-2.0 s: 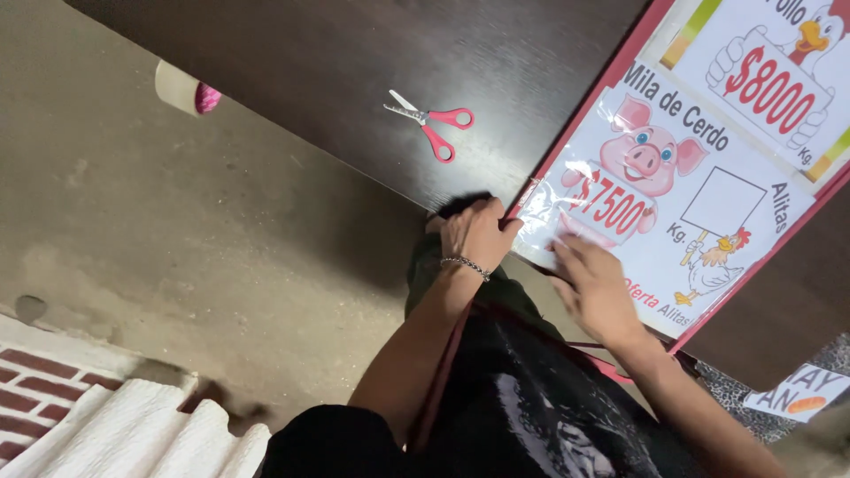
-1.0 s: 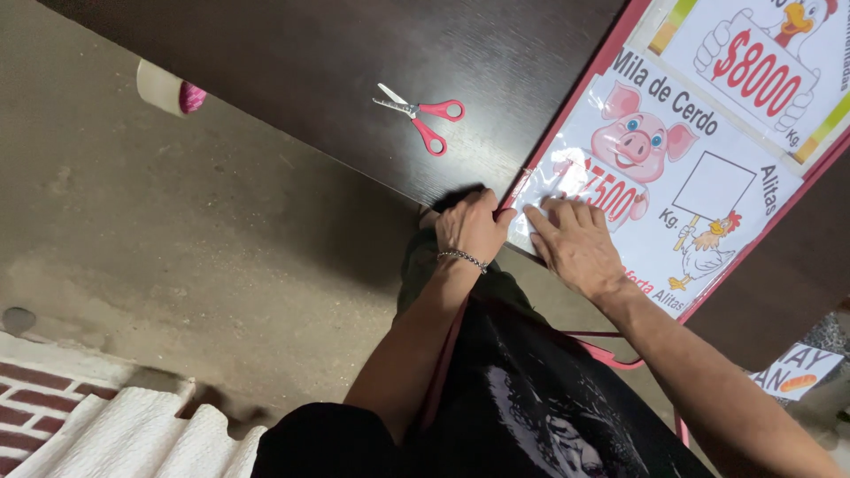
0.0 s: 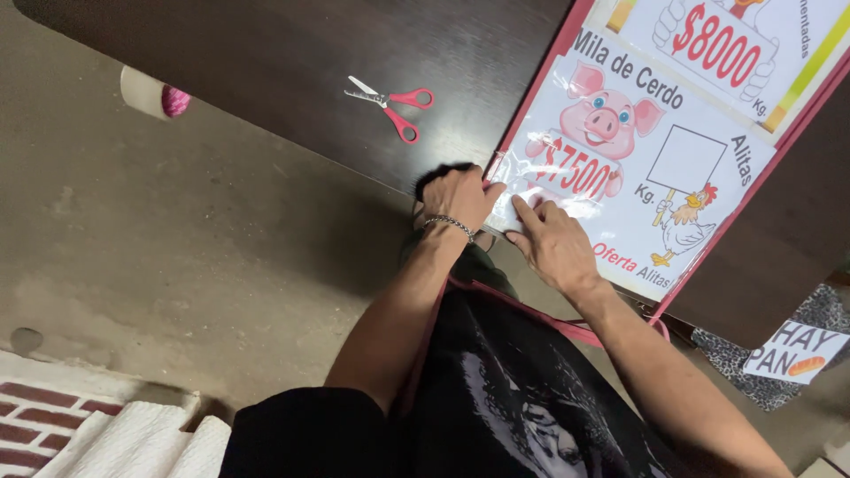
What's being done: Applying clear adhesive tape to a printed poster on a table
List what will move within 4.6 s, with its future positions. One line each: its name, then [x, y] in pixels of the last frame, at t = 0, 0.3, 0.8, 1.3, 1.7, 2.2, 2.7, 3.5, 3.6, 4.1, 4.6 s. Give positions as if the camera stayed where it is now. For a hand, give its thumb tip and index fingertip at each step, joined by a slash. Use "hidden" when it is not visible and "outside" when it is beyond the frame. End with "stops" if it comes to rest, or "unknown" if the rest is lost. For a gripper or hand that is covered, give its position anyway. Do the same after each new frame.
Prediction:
red metal sign stand with printed posters: [668, 117] [669, 116] [668, 116] [671, 116] [674, 116] [674, 118] [673, 119] [668, 117] [673, 118] [664, 140] [642, 163]
left hand: [501, 186]/[479, 192] [500, 184]/[478, 190] [512, 188]/[481, 186] [521, 194]/[485, 184] [496, 179]/[481, 178] [482, 191]/[472, 196] [484, 193]/[470, 195] [473, 196]/[464, 181] [472, 198]/[464, 180] [476, 205]/[470, 186] [476, 194]/[464, 190]
right hand: [510, 235]/[516, 200] [509, 235]/[515, 196] [507, 235]/[518, 196] [511, 237]/[528, 201] [513, 236]/[529, 198] [510, 235]/[528, 198] [490, 224]/[488, 187] [493, 221]/[486, 186] [493, 222]/[486, 187] [496, 219]/[491, 188] [538, 228]/[541, 199]

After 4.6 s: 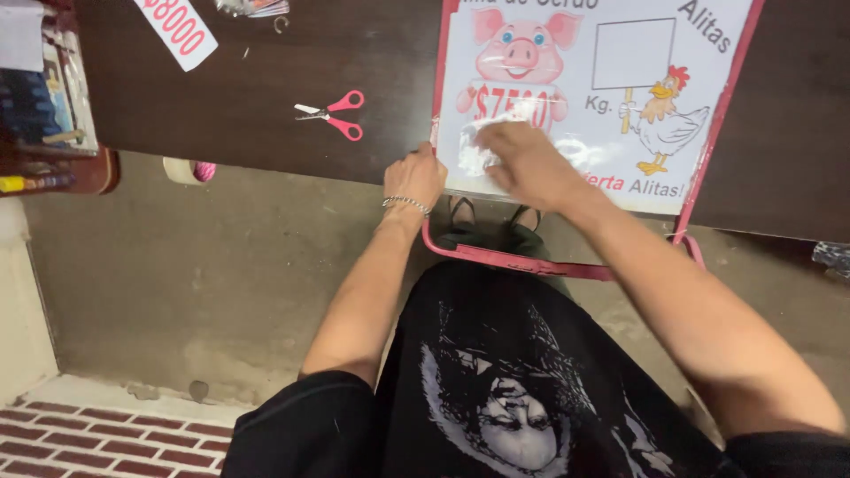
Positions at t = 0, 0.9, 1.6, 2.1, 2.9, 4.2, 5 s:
red metal sign stand with printed posters: [584, 73] [576, 83] [576, 81] [590, 79] [591, 87] [587, 92] [597, 88]
left hand: [433, 163]/[427, 163] [426, 154]/[418, 168] [427, 154]/[414, 163] [434, 180]/[424, 177] [426, 167]/[427, 163] [435, 154]/[423, 166] [424, 154]/[418, 178]
right hand: [488, 172]/[479, 144] [775, 209]/[788, 189] [750, 155]/[772, 129] [758, 290]/[730, 287] [652, 330]/[620, 330] [654, 336]/[635, 330] [674, 316]/[645, 318]

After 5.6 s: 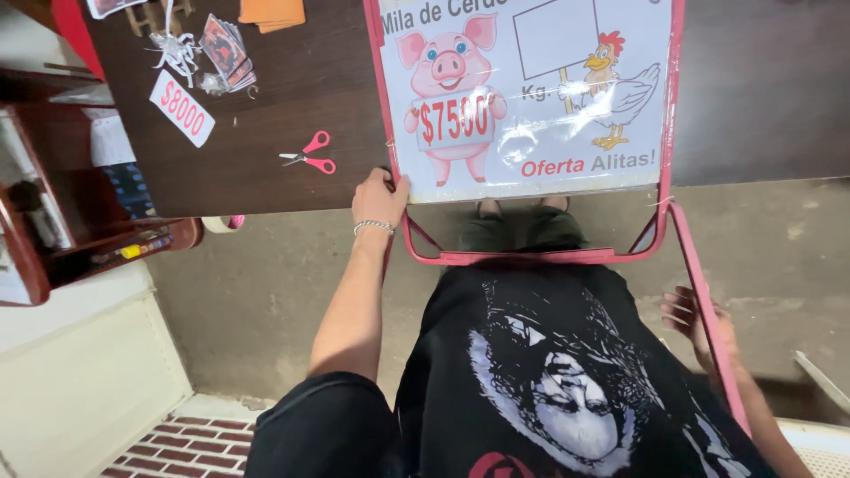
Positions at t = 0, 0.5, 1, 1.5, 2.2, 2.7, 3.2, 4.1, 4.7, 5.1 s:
red metal sign stand with printed posters: [526, 73] [513, 65] [513, 65] [513, 65] [513, 65] [513, 65] [513, 65] [528, 52] stops
left hand: [404, 179]/[393, 186] [407, 196]/[401, 165] [458, 221]/[453, 194] [490, 189]/[465, 165] [519, 179]/[487, 151] [448, 174]/[415, 166] [445, 192]/[431, 179] [417, 163]/[404, 168] stops
right hand: [695, 295]/[676, 289] [689, 289]/[664, 295] [724, 275]/[699, 293] [744, 273]/[720, 285] [741, 267]/[723, 290] [759, 228]/[740, 236] [573, 171]/[572, 163] [452, 219]/[443, 173] [539, 224]/[527, 176] [632, 223]/[626, 171]

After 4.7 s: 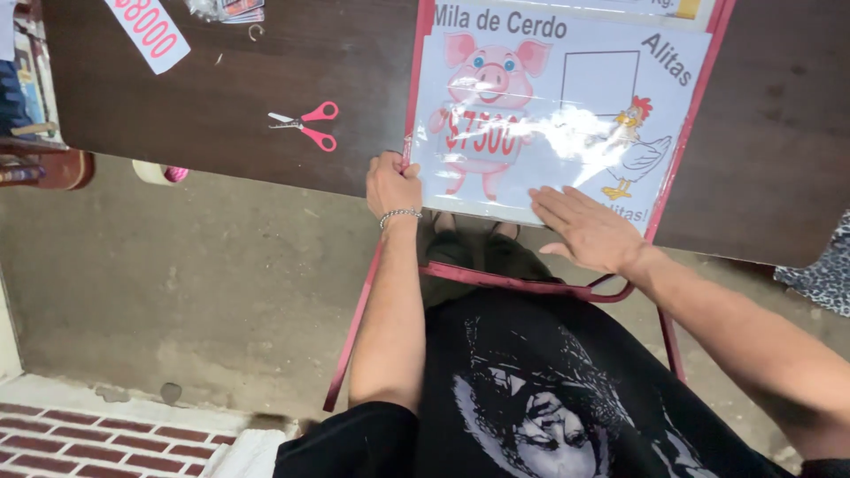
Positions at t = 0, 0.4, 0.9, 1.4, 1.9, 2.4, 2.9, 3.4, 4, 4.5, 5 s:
left hand: [414, 166]/[403, 167] [414, 168]/[401, 167] [486, 199]/[486, 181] [549, 237]/[546, 202] [552, 203]/[550, 202] [595, 224]/[590, 227] [625, 207]/[616, 213] [642, 218]/[644, 217] [644, 240]/[659, 205] [458, 193]/[444, 170] [444, 201]/[432, 177]
right hand: [538, 255]/[533, 206] [615, 270]/[617, 223] [673, 247]/[668, 267] [644, 279]/[632, 286] [644, 278]/[633, 285] [642, 276]/[631, 281] [642, 277]/[630, 283] stops

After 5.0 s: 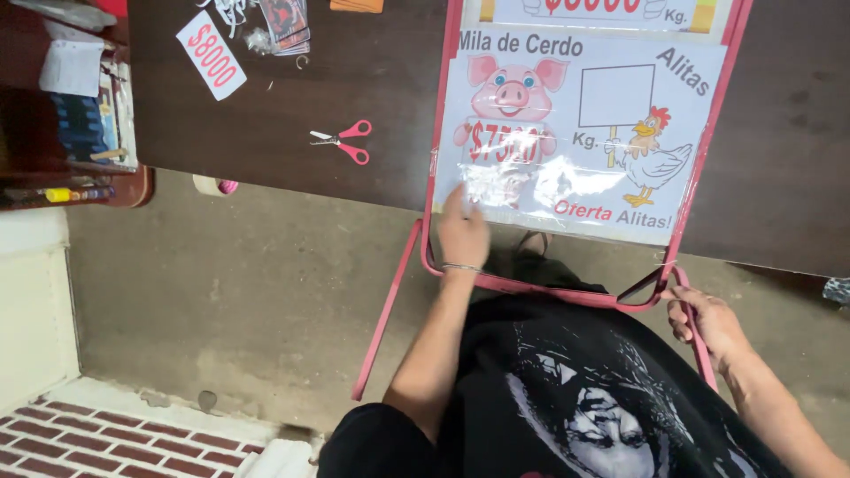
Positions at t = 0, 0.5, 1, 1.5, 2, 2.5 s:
left hand: [473, 206]/[462, 184] [469, 207]/[461, 177] [452, 216]/[445, 188] [441, 185]/[423, 181] [425, 194]/[429, 188] [431, 184]/[420, 194]
right hand: [677, 289]/[660, 295] [680, 290]/[660, 296] [677, 287]/[659, 294] [674, 286]/[654, 292] [674, 284]/[656, 289] [696, 280]/[663, 293]

